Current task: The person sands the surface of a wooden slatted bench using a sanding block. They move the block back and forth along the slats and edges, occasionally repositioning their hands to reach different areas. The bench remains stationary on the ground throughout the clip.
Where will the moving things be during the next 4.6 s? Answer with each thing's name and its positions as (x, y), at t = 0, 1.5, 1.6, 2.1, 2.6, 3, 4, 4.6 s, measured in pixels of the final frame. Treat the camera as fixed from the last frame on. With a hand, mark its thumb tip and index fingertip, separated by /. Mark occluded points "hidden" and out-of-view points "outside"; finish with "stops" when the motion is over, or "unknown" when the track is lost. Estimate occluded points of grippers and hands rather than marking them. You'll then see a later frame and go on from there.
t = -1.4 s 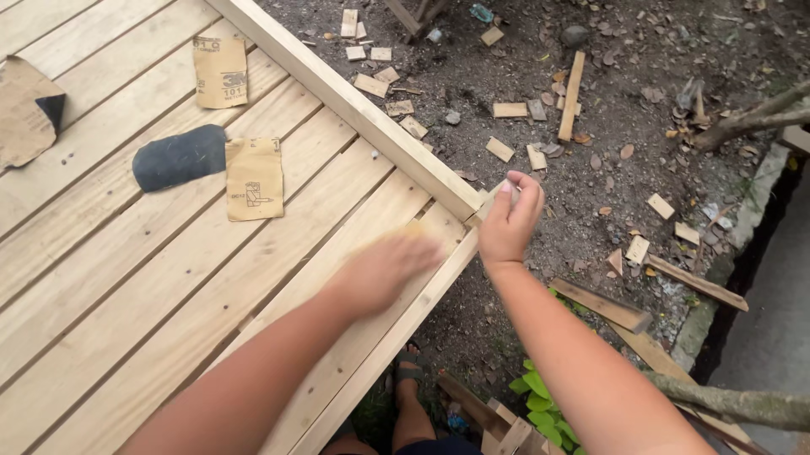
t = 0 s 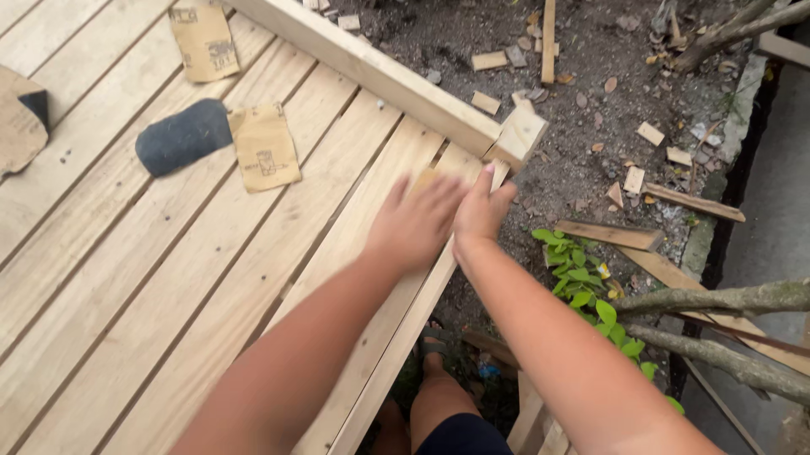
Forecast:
folded tan sandpaper piece: (430, 187) (413, 168) (375, 214) (408, 165) (415, 150) (360, 215) (386, 156) (378, 158)
left hand: (448, 222)/(463, 184) (421, 185)/(429, 155) (390, 242)/(401, 204) (425, 183)/(428, 157) (281, 220)/(271, 180) (286, 219)/(277, 180) (284, 220)/(275, 181) (280, 222)/(271, 182)
right hand: (491, 162)/(491, 174) (485, 167)/(483, 177) (485, 163)/(483, 175) (490, 161)/(486, 170) (386, 167)/(404, 122) (329, 280)/(336, 229) (362, 174)/(367, 134) (343, 182)/(373, 132)

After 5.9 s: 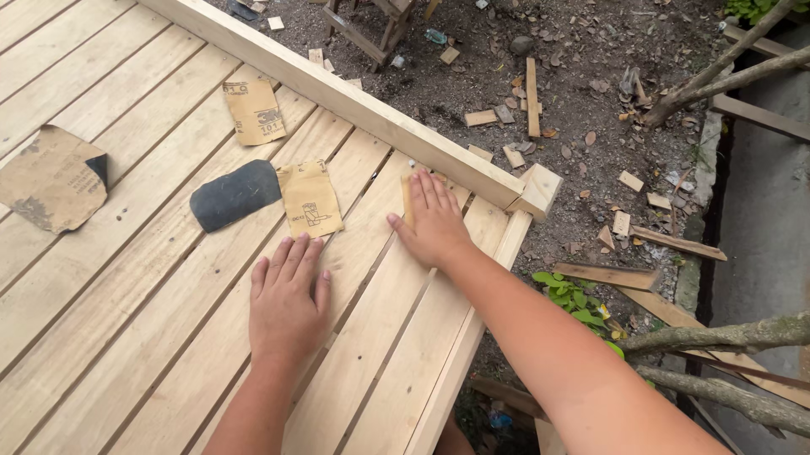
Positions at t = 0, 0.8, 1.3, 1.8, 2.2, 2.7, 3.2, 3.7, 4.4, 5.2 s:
folded tan sandpaper piece: (418, 196) (383, 309) (358, 313) (368, 198) (393, 223) (376, 192) (390, 202) (388, 211) (325, 212) (306, 137)
tan sandpaper sheet with drawing: (310, 200) (310, 200) (310, 200) (310, 200) (310, 200) (310, 200) (219, 218) (257, 237) (228, 265) (228, 265)
black sandpaper piece: (235, 195) (235, 195) (235, 195) (235, 195) (235, 195) (235, 195) (179, 192) (168, 205) stops
left hand: (324, 275)/(316, 240) (326, 272)/(314, 237) (313, 266)/(306, 239) (308, 266)/(296, 242) (312, 269)/(297, 245) (290, 250)/(256, 238) (214, 247)/(190, 239) (290, 249)/(206, 263) (356, 224)/(316, 184) (342, 144)/(313, 131)
right hand: (387, 216)/(416, 171) (349, 369)/(378, 290) (335, 377)/(353, 302) (337, 244)/(366, 188) (367, 268)/(390, 213) (366, 221)/(359, 171) (406, 251)/(373, 198) (403, 228)/(353, 179) (369, 149)/(359, 131) (370, 139)/(352, 135)

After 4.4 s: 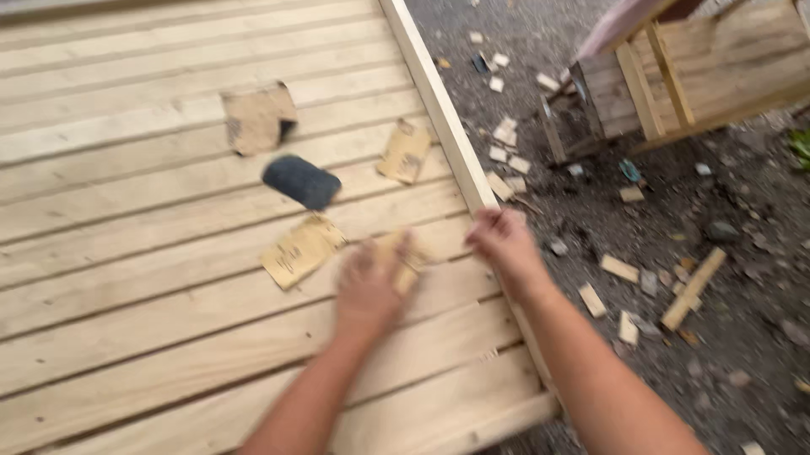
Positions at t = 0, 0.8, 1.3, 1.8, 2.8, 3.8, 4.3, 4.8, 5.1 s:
folded tan sandpaper piece: (400, 259) (434, 192) (436, 207) (435, 199) (448, 234) (446, 224) (437, 189) (449, 242) (489, 325)
left hand: (415, 286)/(410, 234) (456, 216)/(442, 191) (456, 230)/(439, 202) (451, 220)/(438, 188) (467, 257)/(453, 224) (462, 241)/(453, 204) (452, 208)/(442, 173) (469, 262)/(457, 228) (486, 345)/(497, 314)
right hand: (471, 236)/(476, 217) (480, 228)/(470, 214) (475, 230)/(467, 214) (474, 230)/(465, 214) (477, 225)/(472, 211) (477, 222)/(472, 211) stops

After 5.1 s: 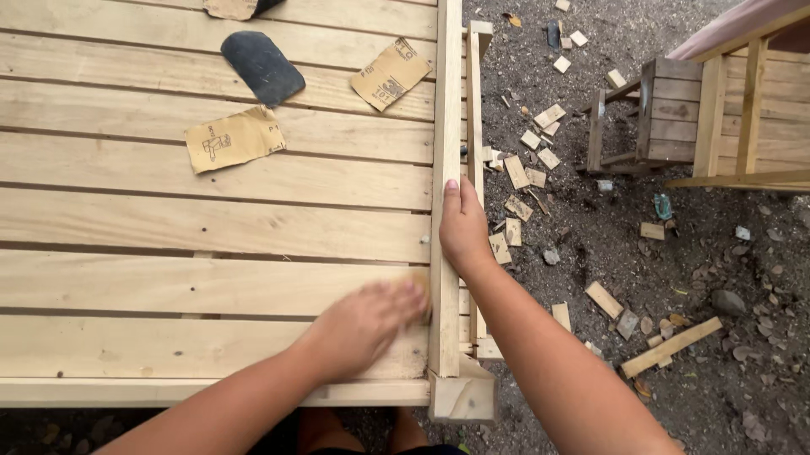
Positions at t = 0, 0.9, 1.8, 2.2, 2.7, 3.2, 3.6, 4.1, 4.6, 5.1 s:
folded tan sandpaper piece: (415, 296) (421, 319) (424, 276) (425, 321) (408, 255) (408, 213) (411, 127) (408, 136) (329, 122) (203, 95)
left hand: (403, 313)/(428, 287) (408, 325)/(436, 332) (394, 283)/(406, 282) (391, 337)/(426, 346) (389, 279)/(411, 283) (421, 254)/(428, 209) (435, 153)/(434, 116) (421, 156)/(426, 124) (325, 123)/(341, 133) (201, 95)/(205, 80)
right hand: (451, 181)/(455, 173) (457, 213)/(471, 207) (456, 219)/(473, 217) (454, 217)/(473, 213) (465, 214)/(477, 209) (457, 212)/(467, 202) (443, 205)/(457, 194) (436, 178)/(458, 162) (443, 175)/(464, 164) (439, 170)/(471, 136)

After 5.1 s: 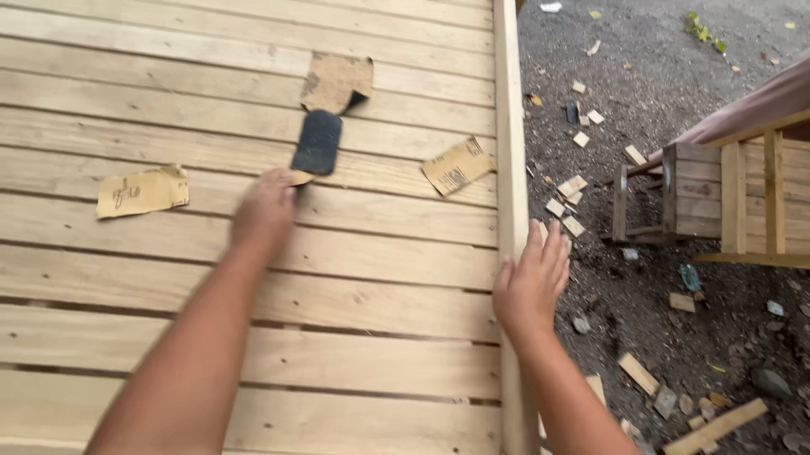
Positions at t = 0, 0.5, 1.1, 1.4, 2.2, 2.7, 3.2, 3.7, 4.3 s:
folded tan sandpaper piece: (294, 178) (451, 242) (390, 197) (470, 226) (472, 232) (468, 246) (408, 237) (414, 245) (462, 227)
tan sandpaper sheet with 3M print: (457, 166) (457, 166) (457, 166) (472, 166) stops
left hand: (294, 179)/(296, 165) (373, 231)/(382, 233) (242, 226)/(226, 203) (239, 227)/(226, 206) (246, 224)/(231, 202) stops
right hand: (499, 252)/(530, 222) (446, 262)/(441, 266) (365, 225)/(371, 193) (452, 248)/(472, 216) (414, 274)/(465, 224) (447, 281)/(468, 249) (406, 287)/(393, 246) (424, 285)/(422, 259) (455, 252)/(456, 241)

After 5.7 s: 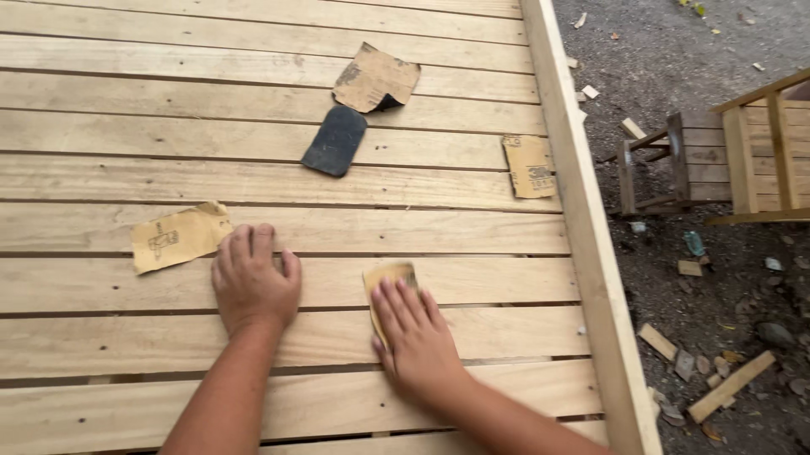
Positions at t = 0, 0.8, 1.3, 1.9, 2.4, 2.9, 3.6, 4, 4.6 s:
folded tan sandpaper piece: (391, 291) (386, 222) (397, 214) (405, 219) (458, 216) (539, 226) (431, 203) (515, 214) (536, 226)
right hand: (375, 335)/(378, 287) (363, 247)/(369, 209) (375, 239)/(381, 201) (385, 245)/(391, 211) (435, 229)/(445, 197) (502, 231)/(525, 206) (402, 221)/(418, 187) (482, 228)/(490, 206) (506, 234)/(523, 207)

